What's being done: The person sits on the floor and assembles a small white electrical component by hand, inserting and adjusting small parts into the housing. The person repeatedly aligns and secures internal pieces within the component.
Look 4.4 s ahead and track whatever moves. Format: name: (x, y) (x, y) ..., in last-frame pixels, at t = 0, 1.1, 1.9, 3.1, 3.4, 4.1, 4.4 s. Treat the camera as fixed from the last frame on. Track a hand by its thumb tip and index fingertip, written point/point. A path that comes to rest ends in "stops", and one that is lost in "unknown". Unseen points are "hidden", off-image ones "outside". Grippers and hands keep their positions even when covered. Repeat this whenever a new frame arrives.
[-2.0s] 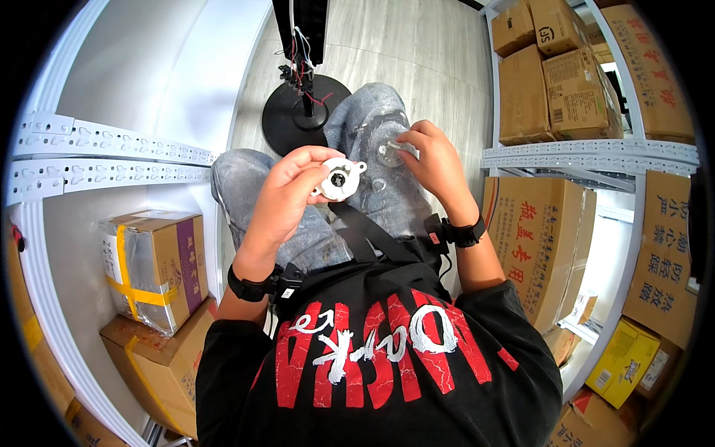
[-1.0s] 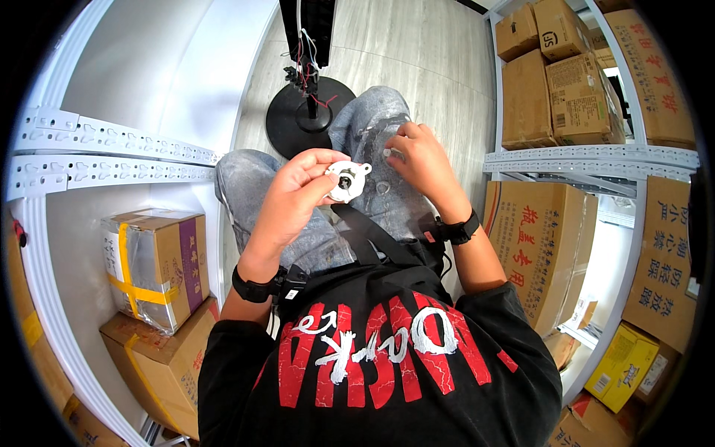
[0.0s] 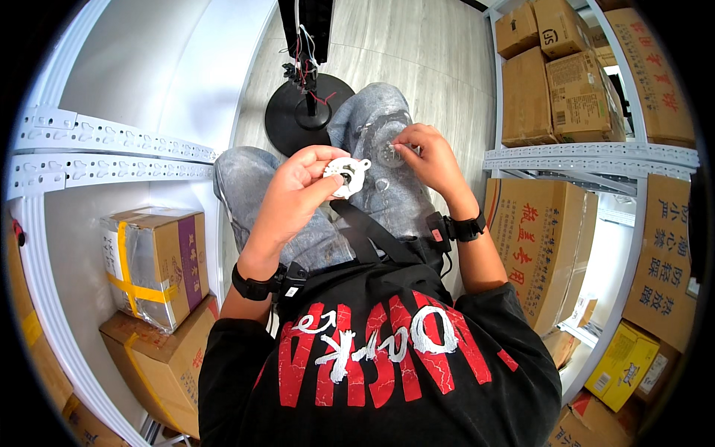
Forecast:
round white plastic housing: (345, 178) (359, 188) (360, 187) (363, 195) stops
small white plastic insert: (394, 146) (375, 172) (371, 176) (369, 180) stops
left hand: (338, 177)/(348, 155) (354, 189)/(365, 165) (352, 181)/(365, 164) (358, 192)/(373, 173) (358, 194)/(367, 177) (362, 194)/(367, 174) (360, 188)/(360, 176)
right hand: (398, 146)/(398, 144) (387, 180)/(384, 171) (379, 188)/(377, 171) (380, 190)/(376, 173) (376, 188)/(383, 178) (376, 188)/(379, 175) (382, 184)/(379, 175)

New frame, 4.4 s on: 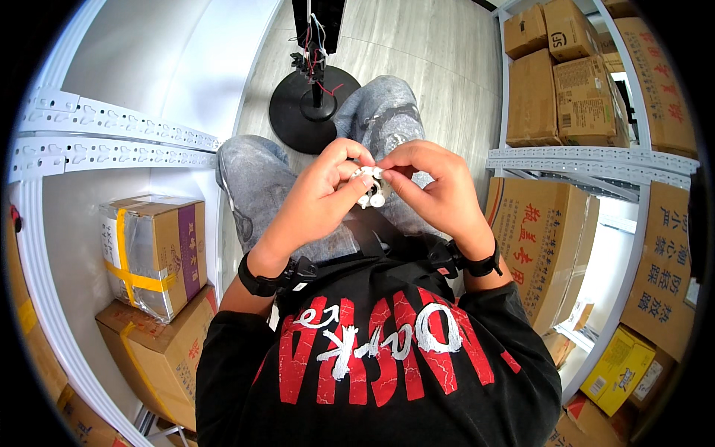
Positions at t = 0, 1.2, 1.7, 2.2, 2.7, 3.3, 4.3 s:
round white plastic housing: (371, 188) (381, 187) (379, 182) (374, 175) stops
left hand: (368, 179)/(368, 166) (364, 176)/(367, 166) (365, 170)/(367, 164) stops
right hand: (390, 175)/(388, 166) (392, 173)/(392, 162) (394, 168)/(394, 157) (391, 180)/(387, 170) (390, 186)/(386, 168) (389, 186)/(389, 174) (393, 191)/(391, 173)

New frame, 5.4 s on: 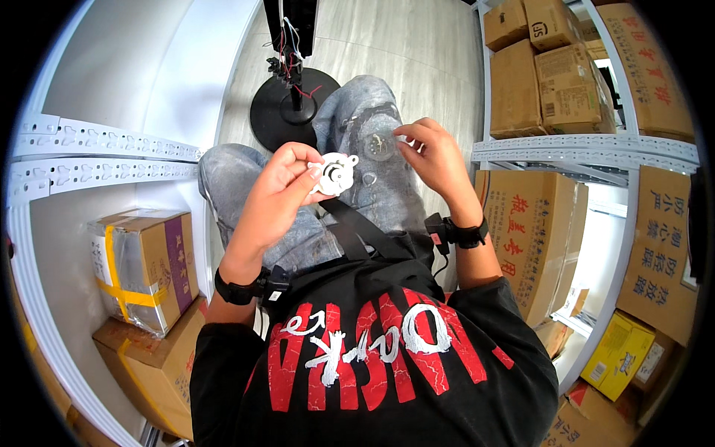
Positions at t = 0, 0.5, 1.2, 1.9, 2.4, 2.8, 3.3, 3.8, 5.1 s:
round white plastic housing: (335, 174) (338, 168) (344, 174) (347, 176) (352, 180) (352, 181) (353, 180) (352, 178) (354, 186)
small white plastic lever: hidden hidden (388, 143) (365, 180) (366, 173) (368, 176) (366, 166) (363, 165) (364, 171)
left hand: (318, 167)/(321, 159) (318, 169)/(320, 158) (318, 177)/(320, 164) (326, 176)/(328, 163) (330, 182)/(331, 169) stops
right hand: (401, 146)/(400, 134) (384, 146)/(391, 144) (394, 149)/(399, 144) (381, 186)/(384, 175) (380, 183)/(382, 171) (386, 180)/(386, 172) (378, 175)/(376, 162) (375, 175)/(377, 165) (381, 174)/(382, 169)

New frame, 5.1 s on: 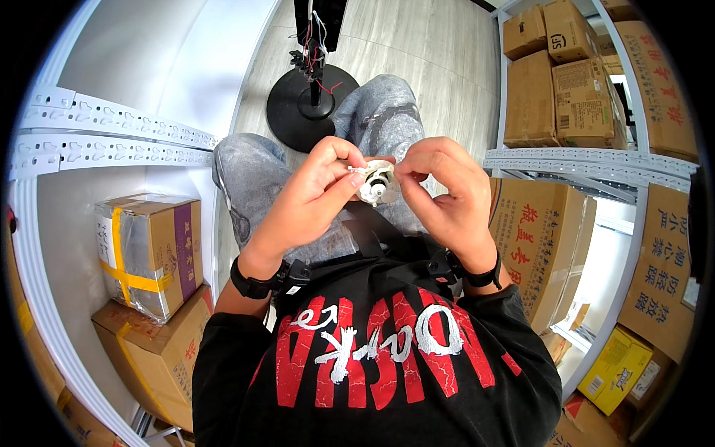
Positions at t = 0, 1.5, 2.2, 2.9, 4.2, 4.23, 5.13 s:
right hand: (406, 172)/(409, 168) (408, 173)/(400, 158) (401, 175)/(400, 163) (400, 172)/(401, 164) (395, 170)/(399, 164) (395, 170)/(398, 163) (394, 164)/(396, 158)

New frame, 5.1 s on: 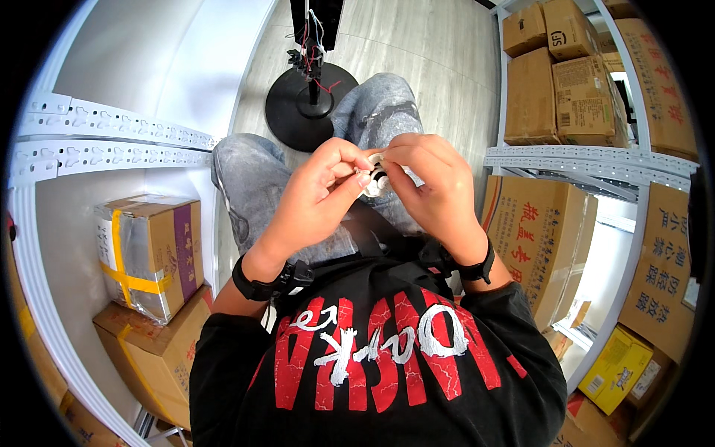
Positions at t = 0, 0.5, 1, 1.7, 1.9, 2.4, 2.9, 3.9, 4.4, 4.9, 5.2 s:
round white plastic housing: (377, 177) (382, 172) (385, 181) (386, 201) (385, 195) (386, 191) (386, 193) (384, 185) stops
left hand: (365, 176)/(366, 167) (360, 162)/(364, 154) (353, 150)/(359, 145) (376, 177)/(367, 184) (380, 177)/(374, 180) (377, 178)/(374, 175) (377, 174)/(371, 176) (376, 169)/(376, 168) stops
right hand: (392, 165)/(394, 158) (393, 163)/(396, 153) (398, 176)/(403, 167) (392, 188)/(396, 174) (397, 186)/(401, 172) (400, 189)/(404, 176) (404, 182)/(401, 173) (397, 175)/(392, 165) (398, 180)/(392, 160) (393, 179)/(400, 167) (396, 177)/(400, 165)

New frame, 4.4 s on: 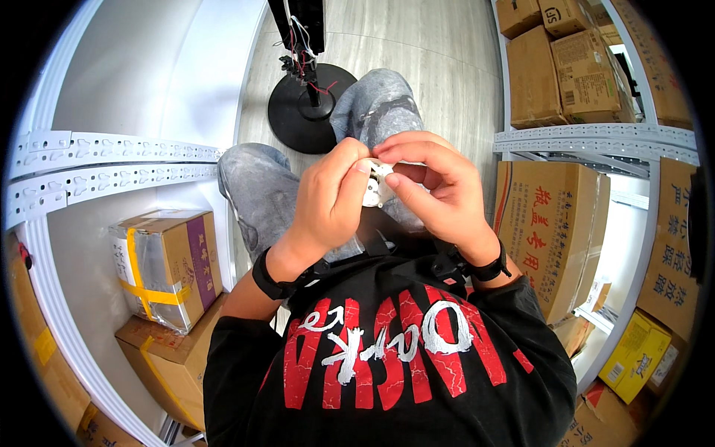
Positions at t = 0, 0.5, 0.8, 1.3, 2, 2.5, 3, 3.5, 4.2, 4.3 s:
round white plastic housing: (377, 184) (377, 180) (378, 182) (380, 183) (377, 182) (378, 185) (378, 186) (379, 194) (377, 200) (375, 198)
left hand: (363, 161)/(365, 167) (365, 161)/(365, 166) (367, 165)/(369, 167) (369, 168)/(369, 166) (367, 170)/(368, 170) (367, 179)/(369, 171) (368, 175)/(368, 171) (370, 180)/(370, 176) (367, 184)/(367, 186) (365, 183)/(367, 184)
right hand: (392, 178)/(383, 159) (387, 177)/(393, 165) (389, 176)/(392, 164) (395, 172)/(394, 161) (400, 178)/(399, 169) (395, 183)/(392, 173) (397, 181)/(390, 169) (404, 184)/(388, 171) stops

